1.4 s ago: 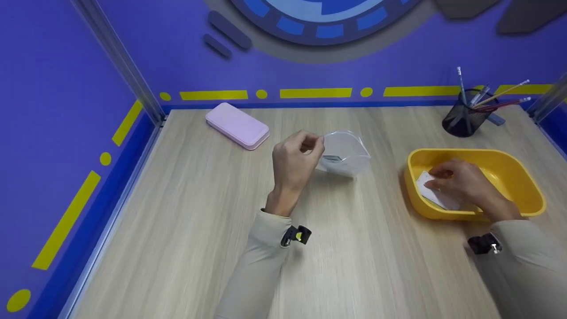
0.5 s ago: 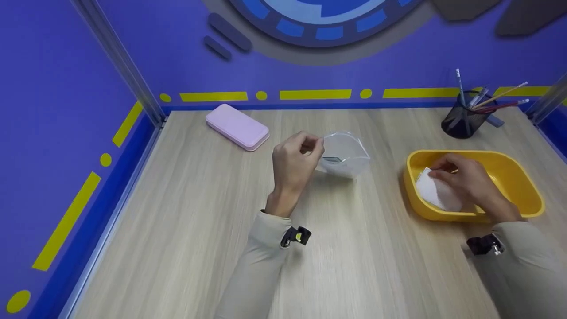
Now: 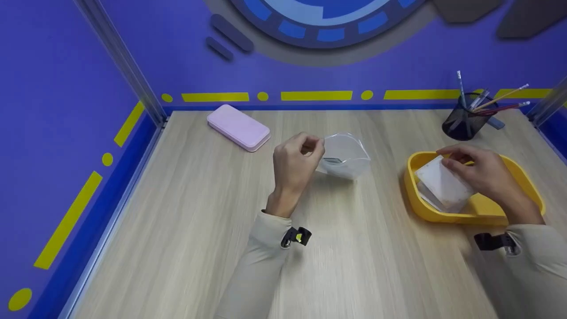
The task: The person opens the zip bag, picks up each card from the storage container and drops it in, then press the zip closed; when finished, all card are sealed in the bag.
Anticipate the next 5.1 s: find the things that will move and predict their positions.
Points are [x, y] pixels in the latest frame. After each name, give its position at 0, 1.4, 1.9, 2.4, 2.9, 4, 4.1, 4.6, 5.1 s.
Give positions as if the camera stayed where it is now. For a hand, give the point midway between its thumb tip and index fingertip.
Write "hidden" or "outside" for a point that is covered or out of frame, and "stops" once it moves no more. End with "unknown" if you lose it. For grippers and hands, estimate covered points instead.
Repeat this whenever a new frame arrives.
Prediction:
white card: [444, 182] [403, 140] [392, 134] [371, 136] [358, 142] [348, 156] [348, 156] [351, 165] hidden
right hand: [442, 161] [437, 136] [432, 138] [411, 144] [391, 150] [371, 159] [370, 160] [375, 159] [410, 148]

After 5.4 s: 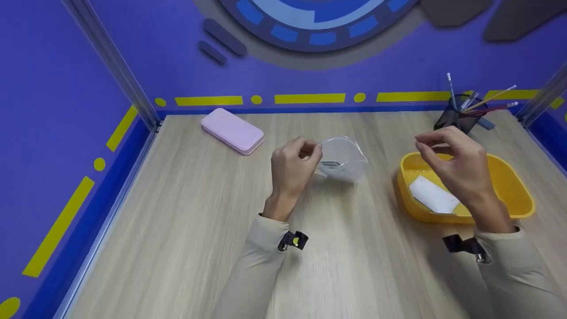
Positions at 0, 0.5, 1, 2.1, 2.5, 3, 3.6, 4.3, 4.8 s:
white card: [433, 195] [433, 195] [433, 195] [432, 187] [434, 186] [430, 155] [394, 132] [379, 133] [360, 141]
right hand: [421, 147] [427, 164] [426, 183] [429, 179] [436, 169] [457, 141] [439, 130] [422, 138] [400, 148]

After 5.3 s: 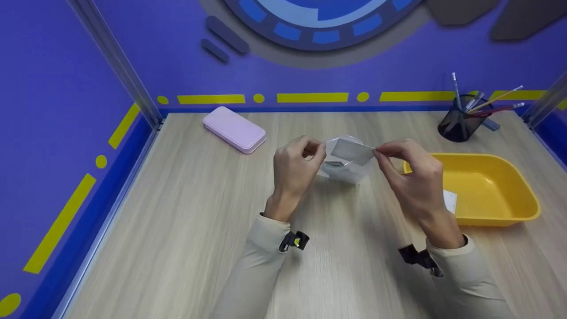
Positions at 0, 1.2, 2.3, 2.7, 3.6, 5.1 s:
white card: [449, 201] [449, 201] [449, 201] [449, 201] [435, 198] [443, 182]
right hand: [380, 157] [371, 163] [390, 155] [418, 158] [417, 187] [438, 163]

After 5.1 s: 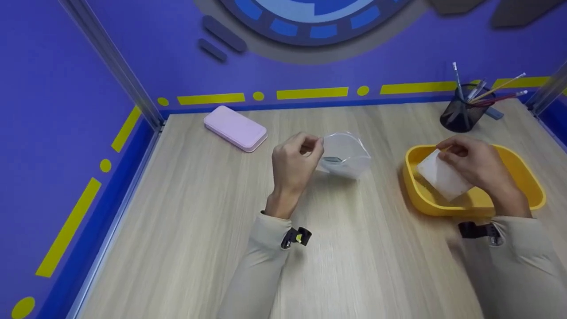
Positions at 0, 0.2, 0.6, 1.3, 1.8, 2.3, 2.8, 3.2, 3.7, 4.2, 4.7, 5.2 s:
white card: [444, 175] [443, 164] [424, 155] [400, 138] [393, 126] [376, 130] [356, 136] [361, 140] [355, 147] [352, 156] hidden hidden
right hand: [441, 154] [445, 142] [435, 135] [427, 130] [429, 126] [414, 134] [390, 144] [390, 147] [380, 151] [372, 155] [367, 161] [373, 157]

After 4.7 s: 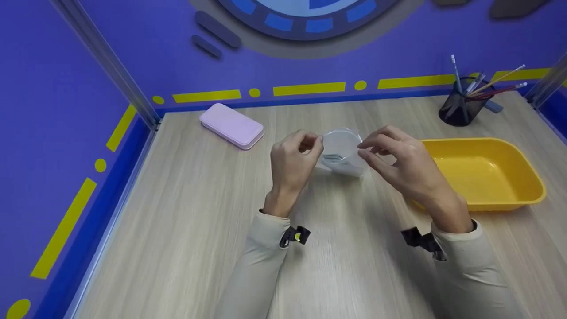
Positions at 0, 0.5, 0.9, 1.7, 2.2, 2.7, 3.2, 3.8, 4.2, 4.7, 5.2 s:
clear plastic zip bag: [342, 153] [345, 159] [349, 161] [351, 162] [347, 165] [348, 171] stops
left hand: [321, 143] [324, 143] [328, 143] [332, 142] [336, 146] [346, 152] [349, 157] stops
right hand: [364, 157] [370, 152] [379, 139] [383, 136] [375, 144] [362, 148] [357, 157] [357, 158] [358, 158] [358, 159] [362, 156]

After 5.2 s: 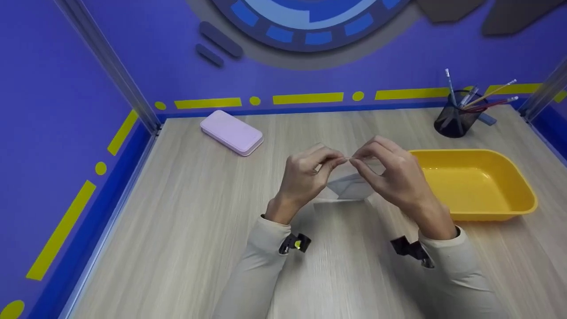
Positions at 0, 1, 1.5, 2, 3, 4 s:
clear plastic zip bag: [345, 180] [343, 176] [342, 174] [344, 178] [338, 175] [335, 173]
left hand: [346, 164] [335, 158] [333, 157] [340, 161] [330, 158] [321, 154]
right hand: [357, 164] [369, 159] [370, 159] [368, 160] [377, 160] [380, 157]

